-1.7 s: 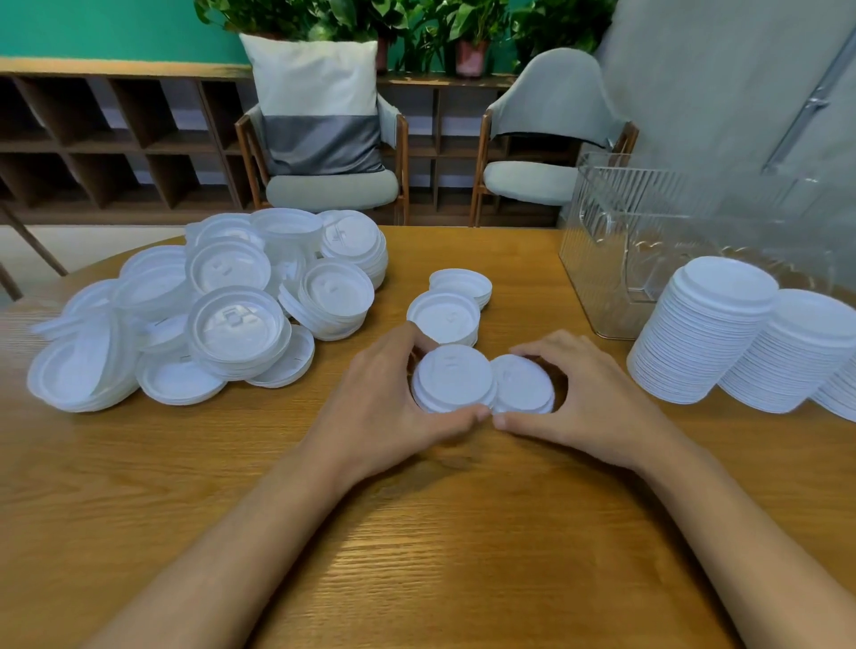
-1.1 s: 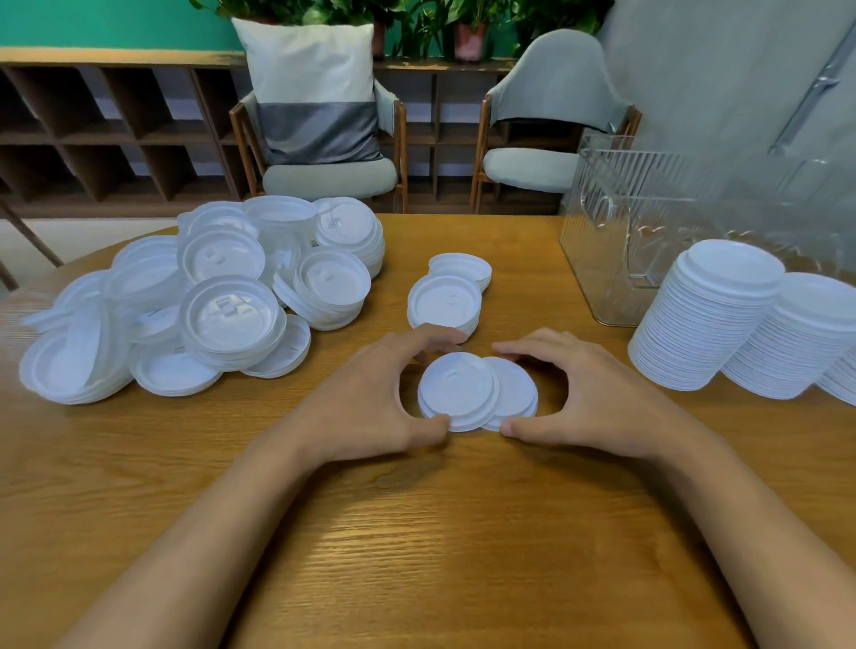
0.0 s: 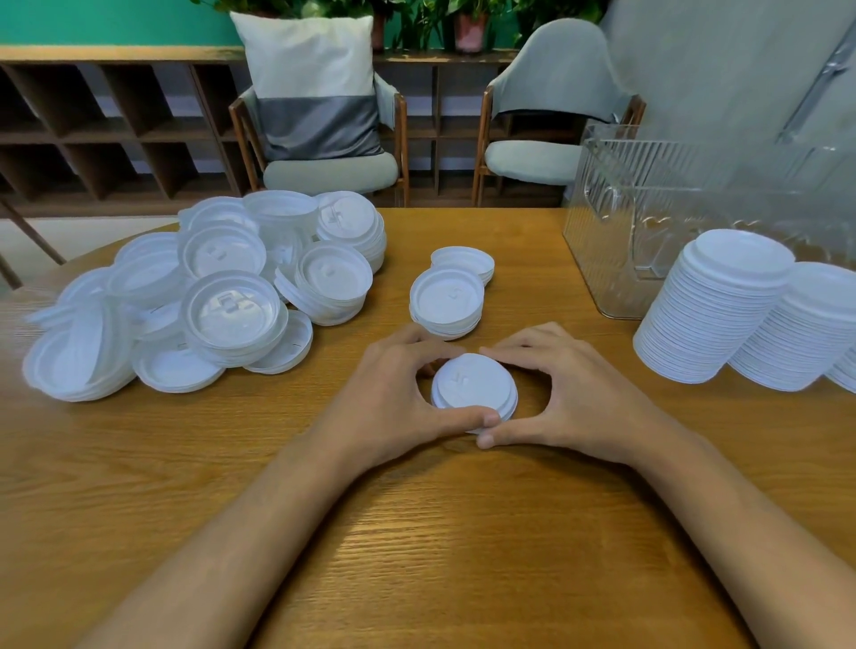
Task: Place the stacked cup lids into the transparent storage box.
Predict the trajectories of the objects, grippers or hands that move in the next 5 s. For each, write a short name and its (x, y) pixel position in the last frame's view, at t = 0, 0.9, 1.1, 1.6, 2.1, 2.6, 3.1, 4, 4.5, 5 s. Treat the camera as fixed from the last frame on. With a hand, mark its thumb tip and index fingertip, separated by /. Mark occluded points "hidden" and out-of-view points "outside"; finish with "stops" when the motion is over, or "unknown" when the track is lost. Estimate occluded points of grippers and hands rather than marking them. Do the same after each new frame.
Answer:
short stack of white cup lids: (475, 399) (474, 387) (474, 386) (472, 385) (475, 378) stops
white cup lid: (447, 296) (430, 298) (427, 299) (409, 300) (464, 316) (472, 355) (472, 363) stops
left hand: (498, 421)/(476, 353) (423, 339)/(438, 314) (427, 339)/(433, 329) (415, 335)/(413, 330) (447, 343)/(447, 276) (480, 373)/(449, 346) (488, 390)/(467, 334) (422, 335)/(427, 311) (413, 339)/(421, 316) (421, 325)/(419, 295)
right hand: (481, 449)/(471, 350) (463, 418)/(465, 336) (463, 419)/(465, 336) (463, 417)/(465, 336) (462, 410)/(472, 317) (465, 408)/(473, 317) (463, 427)/(470, 313) (463, 413)/(475, 321) (465, 412)/(469, 329) (465, 408)/(475, 322)

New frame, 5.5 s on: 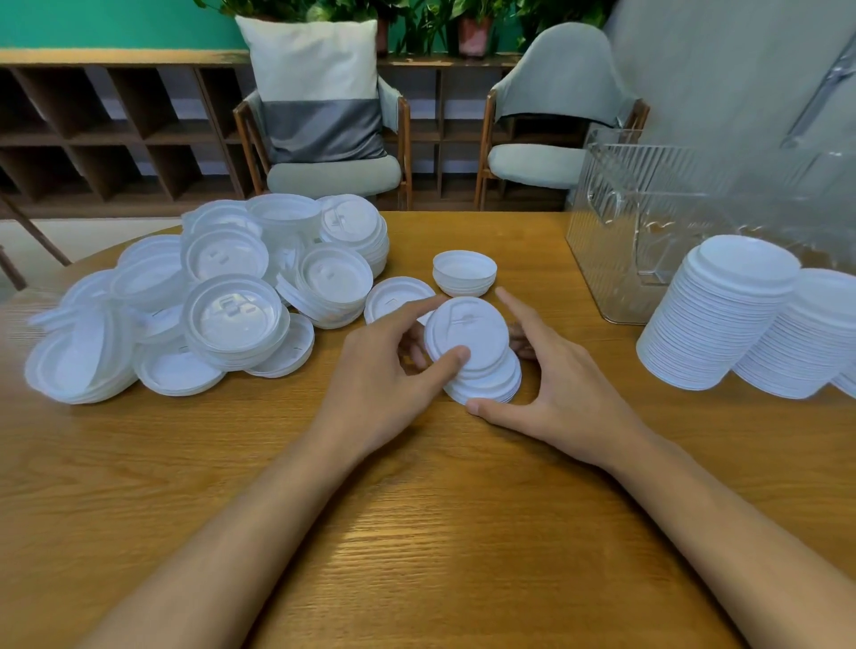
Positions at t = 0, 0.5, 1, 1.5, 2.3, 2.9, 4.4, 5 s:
white cup lid: (467, 335) (474, 361) (474, 367) (473, 367) (483, 369) hidden hidden hidden
white cup lid: (399, 302) (399, 302) (399, 302) (401, 304) (454, 328) (470, 363) (475, 368) (479, 363)
white cup lid: hidden hidden hidden hidden (396, 318) (396, 318) (398, 312) (421, 304)
left hand: (461, 347)/(451, 296) (483, 387)/(468, 322) (499, 397)/(464, 337) (415, 346)/(423, 313) (449, 335)/(440, 281) (464, 393)/(475, 315) (411, 347)/(421, 313) (419, 316)/(426, 297)
right hand: (468, 410)/(493, 290) (469, 408)/(477, 321) (466, 429)/(477, 320) (467, 414)/(478, 319) (467, 408)/(478, 306) (465, 415)/(468, 324) (466, 418)/(472, 318) (467, 408)/(477, 323)

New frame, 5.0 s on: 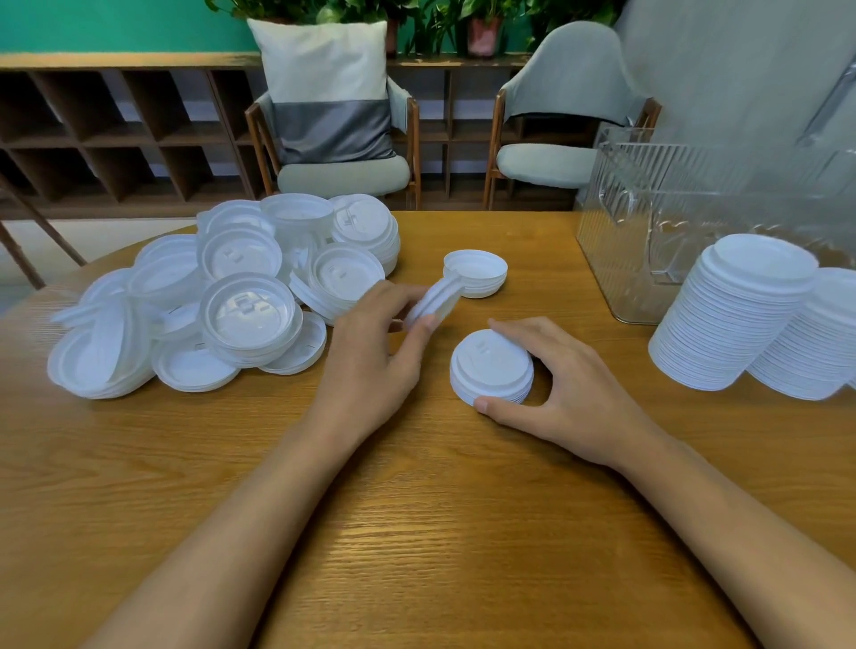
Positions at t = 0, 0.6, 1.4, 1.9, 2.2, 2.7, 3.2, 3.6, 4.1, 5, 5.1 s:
short stack of white cup lids: (491, 379) (483, 386) (482, 386) (483, 386) (491, 381) (505, 365) (503, 367) (497, 368) (492, 378) stops
white cup lid: (433, 302) (470, 358) (481, 365) (481, 366) (492, 361) (507, 344) (505, 346) (502, 351) hidden hidden hidden
white cup lid: (475, 266) (475, 266) (475, 266) (475, 266) (475, 266) (479, 264) (450, 285) (474, 313) (488, 349) stops
left hand: (431, 315)/(437, 296) (444, 326)/(452, 322) (476, 396)/(476, 309) (482, 397)/(472, 307) (432, 330)/(437, 307) (463, 294)/(473, 270) (449, 319)/(448, 299) (445, 296)/(456, 274) (476, 342)/(481, 316) (486, 336)/(477, 320) (452, 314)/(458, 294)
right hand: (478, 407)/(488, 321) (475, 419)/(481, 307) (478, 420)/(481, 320) (478, 418)/(482, 319) (481, 410)/(488, 318) (492, 389)/(506, 309) (487, 391)/(501, 309) (485, 395)/(495, 303) (481, 405)/(488, 311) stops

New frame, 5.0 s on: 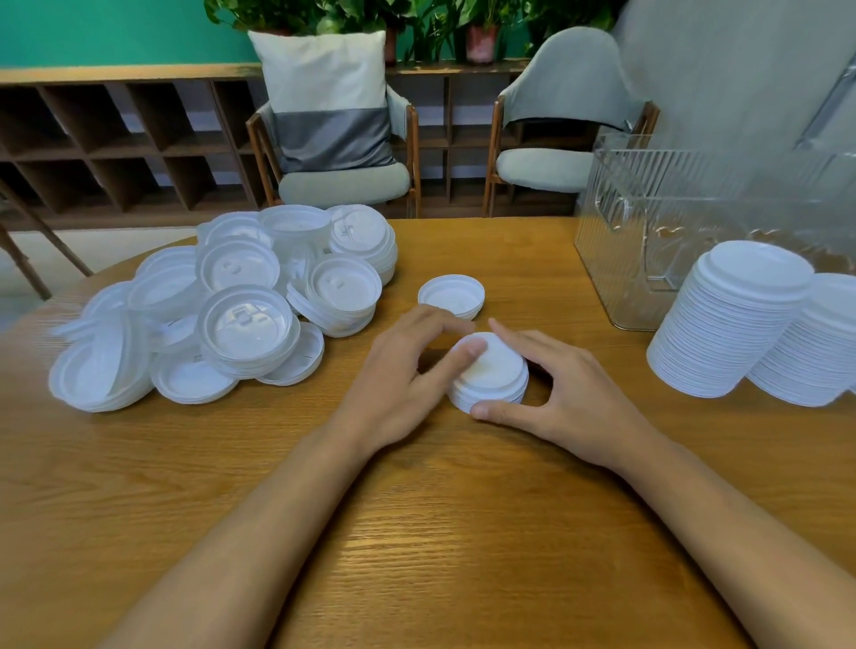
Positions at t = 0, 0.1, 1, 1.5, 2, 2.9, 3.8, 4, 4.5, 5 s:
white cup lid: (451, 296) (451, 296) (426, 306) (436, 286) (494, 350) (493, 354) hidden hidden hidden hidden
white cup lid: hidden hidden hidden (443, 317) (443, 317) (439, 311) (477, 329) (492, 351) (488, 354) (487, 358)
left hand: (481, 346)/(473, 329) (448, 324)/(454, 303) (431, 342)/(441, 318) (423, 305)/(417, 268) (480, 349)/(470, 333) (456, 333)/(456, 313) (454, 313)/(456, 306) (469, 337)/(468, 333) (507, 374)/(480, 322) (492, 357)/(473, 318)
right hand: (477, 413)/(490, 315) (476, 413)/(489, 316) (477, 412)/(487, 319) (481, 398)/(499, 315) (479, 399)/(498, 303) (479, 404)/(496, 306) (478, 400)/(500, 296) (479, 402)/(500, 294) (478, 414)/(494, 305) (478, 410)/(492, 310)

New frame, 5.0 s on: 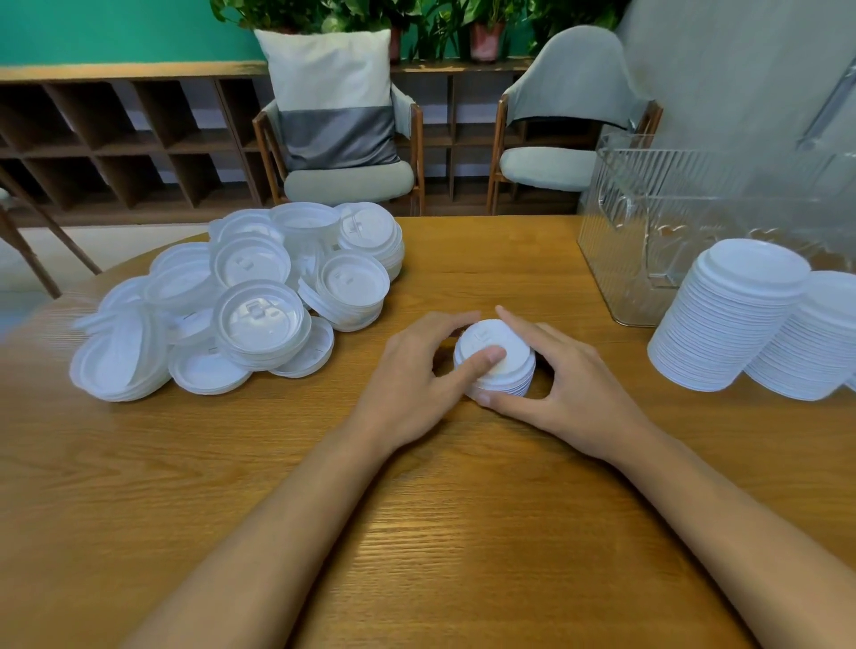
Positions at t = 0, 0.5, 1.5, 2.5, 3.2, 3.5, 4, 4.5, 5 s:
short stack of white cup lids: (495, 372) (461, 362) (478, 360) (475, 366) stops
white cup lid: (494, 349) (451, 338) (476, 336) hidden hidden hidden hidden hidden hidden
white cup lid: (353, 281) (348, 278) (383, 286) (464, 334) (464, 334) (465, 339) (468, 340) stops
left hand: (497, 350)/(479, 313) (349, 322)/(367, 297) (360, 328)/(385, 307) (472, 326)/(459, 316) (464, 358)/(451, 275) (482, 359)/(447, 274) (484, 365)/(451, 279) (483, 355)/(461, 290) (387, 325)/(400, 306)
right hand: (483, 401)/(498, 305) (449, 389)/(465, 298) (464, 386)/(480, 295) (458, 386)/(469, 298) (457, 390)/(466, 301) (459, 391)/(465, 303) (461, 396)/(467, 300) (463, 401)/(473, 298) (463, 390)/(478, 297)

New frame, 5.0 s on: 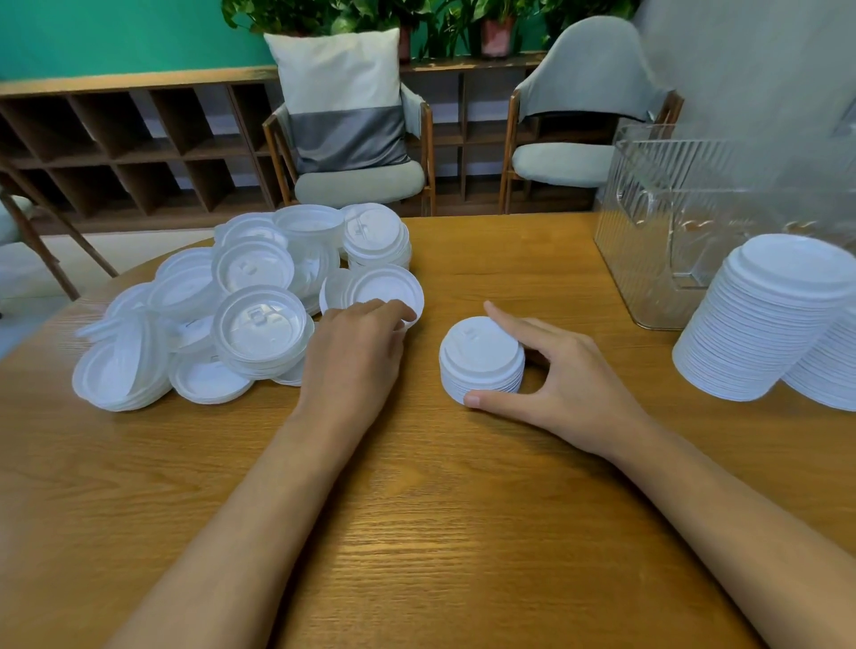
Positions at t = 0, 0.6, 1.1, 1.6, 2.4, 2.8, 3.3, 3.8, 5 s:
white cup lid: (385, 296) (434, 281) (478, 344) (477, 346) (481, 346) (482, 346) (483, 343) (489, 345) hidden
white cup lid: hidden hidden (377, 300) (377, 300) (380, 298) (385, 299) (407, 295) (439, 310) (477, 341)
left hand: (393, 331)/(406, 311) (427, 294)/(431, 277) (447, 317)/(452, 315) (488, 370)/(471, 310) (404, 333)/(405, 300) (381, 342)/(402, 316) (412, 309)/(403, 299) (401, 289)/(422, 296) (502, 363)/(472, 307)

